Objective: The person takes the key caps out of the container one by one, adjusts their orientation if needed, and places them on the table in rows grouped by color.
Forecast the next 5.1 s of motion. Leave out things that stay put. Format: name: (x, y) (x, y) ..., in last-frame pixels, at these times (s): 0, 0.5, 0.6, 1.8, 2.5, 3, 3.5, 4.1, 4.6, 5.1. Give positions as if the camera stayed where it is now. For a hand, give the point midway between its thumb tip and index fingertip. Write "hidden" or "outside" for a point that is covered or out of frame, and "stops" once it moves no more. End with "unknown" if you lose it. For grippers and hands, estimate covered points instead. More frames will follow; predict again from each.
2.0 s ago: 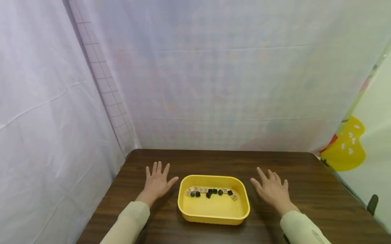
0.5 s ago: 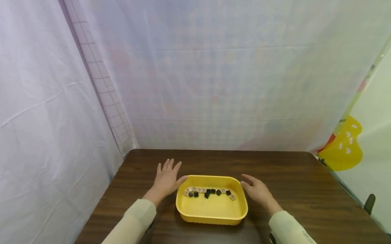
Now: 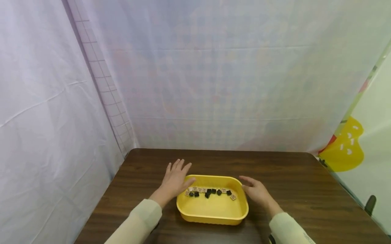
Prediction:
black key cap: (207, 195) (207, 195) (207, 195) (208, 194) (194, 169) (167, 177) (167, 184) stops
left hand: (199, 170) (208, 176) (210, 179) (211, 195) (201, 167) (174, 177) (173, 184) (175, 183) (182, 174) (198, 175)

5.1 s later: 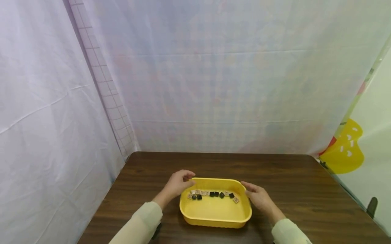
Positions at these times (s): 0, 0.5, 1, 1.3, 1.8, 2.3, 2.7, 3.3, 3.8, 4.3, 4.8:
black key cap: (222, 195) (222, 195) (222, 195) (222, 197) (222, 194) (210, 175) (189, 167) (166, 182) (167, 187) stops
left hand: (201, 177) (216, 185) (228, 193) (226, 193) (228, 193) (217, 175) (196, 167) (172, 181) (173, 185) (173, 186) (179, 176)

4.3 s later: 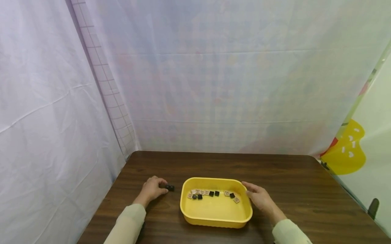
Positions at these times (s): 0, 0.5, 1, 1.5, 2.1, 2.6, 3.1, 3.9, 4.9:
black key cap: (211, 194) (211, 194) (211, 194) (211, 194) (211, 197) (212, 196) (211, 192) (180, 170) (162, 186)
left hand: (174, 186) (180, 176) (206, 178) (217, 189) (217, 193) (219, 195) (219, 193) (188, 169) (168, 185)

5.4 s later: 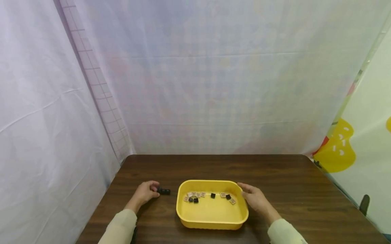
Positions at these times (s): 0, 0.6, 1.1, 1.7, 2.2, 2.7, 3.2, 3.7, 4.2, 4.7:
left hand: (165, 189) (167, 188) (167, 189) (166, 189) (167, 189) (167, 188) (169, 184) (192, 179) (218, 191) (218, 195)

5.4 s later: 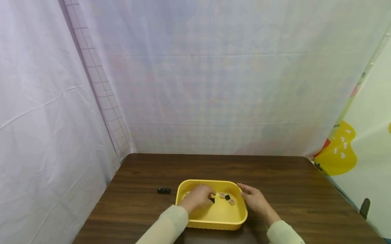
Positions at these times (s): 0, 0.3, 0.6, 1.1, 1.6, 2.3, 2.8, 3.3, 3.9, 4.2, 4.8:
black key cap: (213, 200) (212, 197) (209, 194) (202, 188) (178, 178) (151, 184) (152, 190) (155, 190) stops
left hand: (219, 196) (218, 194) (216, 193) (209, 187) (186, 177) (159, 183) (159, 189) (161, 189) (166, 183) (179, 181) (199, 190)

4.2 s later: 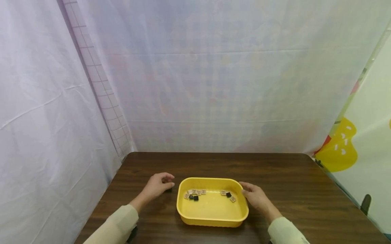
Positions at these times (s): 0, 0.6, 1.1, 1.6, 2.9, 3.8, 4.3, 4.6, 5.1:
black key cap: (196, 198) (196, 198) (196, 198) (196, 195) (193, 183) (150, 178) (149, 187) (151, 188) (152, 188)
left hand: (180, 179) (200, 188) (204, 190) (204, 195) (200, 183) (158, 176) (156, 186) stops

